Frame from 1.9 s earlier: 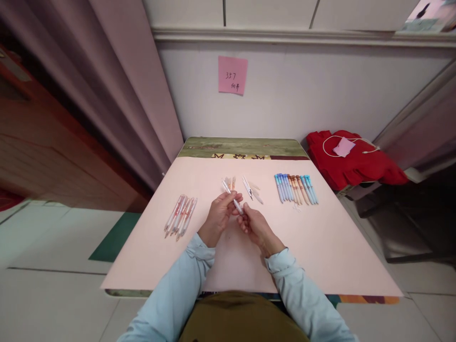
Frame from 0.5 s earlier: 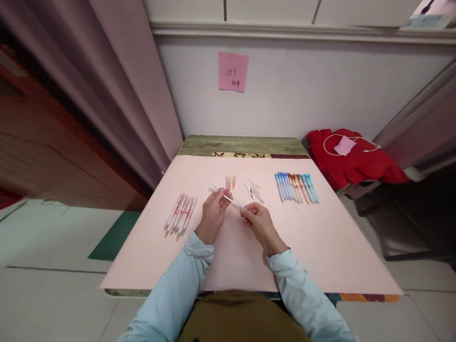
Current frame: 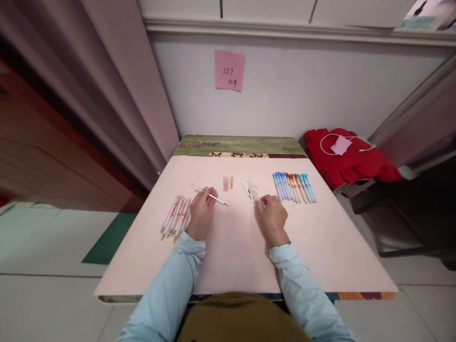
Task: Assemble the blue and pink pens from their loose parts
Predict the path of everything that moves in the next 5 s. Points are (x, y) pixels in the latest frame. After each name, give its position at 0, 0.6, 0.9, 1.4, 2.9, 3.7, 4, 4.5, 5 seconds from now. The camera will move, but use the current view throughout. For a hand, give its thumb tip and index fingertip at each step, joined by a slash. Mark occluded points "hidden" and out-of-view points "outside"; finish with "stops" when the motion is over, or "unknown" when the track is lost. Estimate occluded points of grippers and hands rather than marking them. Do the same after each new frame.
white pen with clear barrel: (202, 191) (214, 189) (200, 184) (215, 182) (221, 185) stops
white pen with clear barrel: hidden hidden hidden hidden hidden (182, 198) (227, 194) (238, 197) (236, 198)
white ink refill: (218, 199) (227, 202) (231, 204) (242, 186) stops
left hand: (207, 189)/(206, 189) (223, 190)/(222, 190) (212, 186)/(210, 187) (219, 187)/(214, 187) (168, 220)/(166, 221) (187, 207)/(185, 212) (233, 200)/(228, 205) (242, 198)/(247, 202) (243, 197)/(245, 202)
right hand: (260, 202)/(261, 203) (238, 206)/(237, 210) (241, 211)/(242, 216) (246, 194)/(247, 199) (255, 199)/(259, 199) (244, 201)/(246, 206) (231, 209)/(229, 214) (245, 208)/(237, 217) (247, 202)/(239, 216)

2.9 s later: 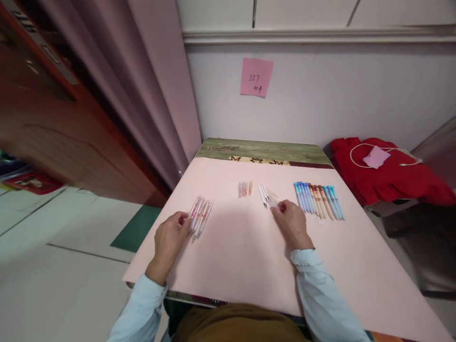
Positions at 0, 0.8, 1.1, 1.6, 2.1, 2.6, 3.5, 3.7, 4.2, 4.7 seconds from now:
white pen with clear barrel: hidden (204, 199) (250, 201) (261, 205) (258, 206) (255, 202) (251, 192) (249, 186) (245, 181) (226, 177)
translucent pen grip: hidden hidden hidden (265, 224) (265, 220) (263, 216) (259, 205) (259, 201) (260, 200) (267, 208)
white ink refill: hidden hidden hidden hidden hidden hidden hidden hidden (254, 192) (241, 190)
left hand: (189, 218)/(188, 219) (209, 208)/(206, 213) (254, 207)/(249, 211) (264, 206)/(268, 210) (265, 205)/(266, 211) (263, 204)/(263, 208) (259, 192)/(258, 197) (257, 188)/(256, 192) (253, 184)/(251, 188) (235, 180)/(233, 182)
right hand: (275, 207)/(279, 208) (265, 209)/(266, 214) (253, 216)/(249, 221) (267, 217)/(258, 225) (269, 211)/(258, 224) (265, 214)/(261, 224) (263, 202)/(258, 214) (259, 200)/(261, 208) (258, 200)/(263, 205) (272, 209)/(271, 216)

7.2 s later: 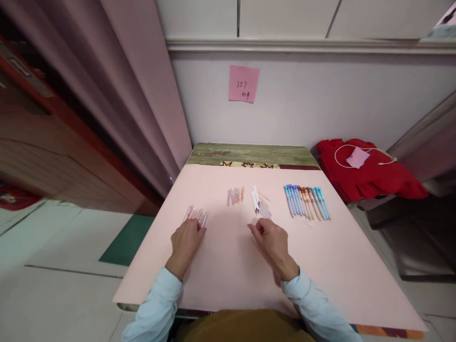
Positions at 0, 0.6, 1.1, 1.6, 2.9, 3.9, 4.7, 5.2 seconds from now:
white pen with clear barrel: (190, 217) (245, 205) (238, 215) (238, 213) (236, 212) (226, 202) stops
translucent pen grip: hidden hidden (242, 228) (246, 225) (247, 224) (265, 216) hidden hidden
white ink refill: hidden hidden hidden hidden hidden (242, 217) (254, 200) (255, 205)
left hand: (202, 228)/(199, 232) (248, 210)/(245, 215) (243, 217)/(243, 220) (242, 211)/(239, 214) (241, 207)/(238, 211) (234, 202)/(232, 205) (227, 200)/(224, 201) (189, 217)/(188, 221)
right hand: (252, 224)/(260, 233) (246, 222)/(242, 226) (241, 234)/(240, 239) (243, 226)/(245, 230) (246, 225)/(249, 230) (261, 219)/(264, 219) (253, 209)/(258, 212) (258, 221)/(265, 231)

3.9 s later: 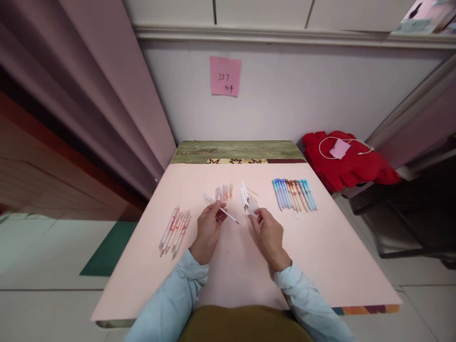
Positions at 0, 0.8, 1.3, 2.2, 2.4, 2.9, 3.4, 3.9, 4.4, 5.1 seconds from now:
pink patterned pen: hidden hidden (171, 219) (225, 218) (234, 217) (240, 226) (242, 225) (237, 218) (235, 209) (228, 214)
white ink refill: (229, 216) (242, 197) (242, 202) (242, 202) (242, 202) hidden hidden hidden hidden hidden
translucent pen grip: hidden hidden hidden (225, 231) (237, 231) (246, 243) (250, 240) (245, 232) (243, 221) (238, 227)
left hand: (220, 201)/(219, 205) (215, 199)/(212, 200) (174, 221)/(173, 225) (225, 215)/(226, 223) unknown
right hand: (249, 216)/(252, 215) (242, 206)/(246, 209) (246, 219)/(254, 227) (228, 229)/(225, 238) (236, 230)/(233, 237) (247, 234)/(240, 246) (253, 230)/(242, 246) (247, 228)/(241, 239) (246, 220)/(242, 229) (239, 222)/(237, 232)

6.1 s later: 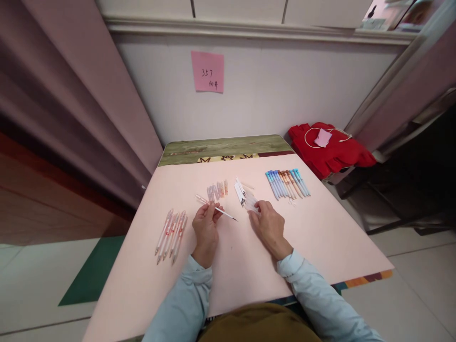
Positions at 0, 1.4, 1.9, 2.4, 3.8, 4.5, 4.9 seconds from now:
pink patterned pen: hidden hidden hidden hidden (241, 213) (235, 212) (231, 209)
white ink refill: (226, 214) (239, 199) (239, 199) (239, 199) hidden hidden hidden
translucent pen grip: hidden hidden hidden hidden (250, 226) (246, 222) (243, 220)
left hand: (214, 203)/(212, 204) (202, 206)/(203, 204) unknown
right hand: (252, 212)/(254, 210) (248, 217)/(256, 226) (248, 221)/(258, 232) (250, 221)/(258, 231) (249, 226)/(247, 232) (247, 223)/(246, 230) (246, 218)/(243, 230)

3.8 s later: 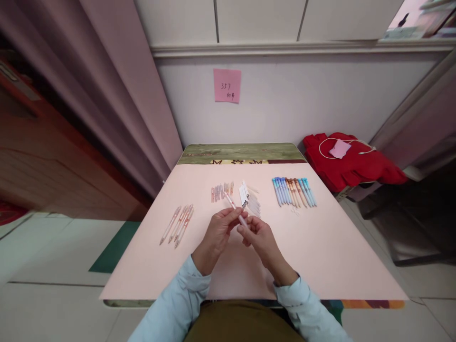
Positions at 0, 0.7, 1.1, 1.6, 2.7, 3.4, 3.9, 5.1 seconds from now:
pink patterned pen: (236, 209) (232, 208) (229, 206) (224, 211) (199, 200) (207, 205) (209, 209) (223, 213)
translucent pen grip: (243, 222) (240, 218) (238, 217) (235, 221) (251, 212) hidden hidden hidden
white ink refill: hidden hidden hidden hidden (217, 213) (224, 218) (223, 218) (242, 226)
left hand: (242, 209)/(244, 214) (238, 207)/(238, 212) (236, 206)/(237, 210) (230, 207)/(229, 211) (208, 201)/(208, 201) (215, 205)/(215, 206) (216, 207)/(215, 207) (224, 211)/(224, 212)
right hand: (241, 221)/(240, 228) (240, 219)/(240, 226) (240, 214)/(238, 226) (233, 221)/(234, 224) (250, 219)/(254, 220) (245, 218)/(246, 223) (244, 215)/(245, 218) (245, 213)/(242, 214)

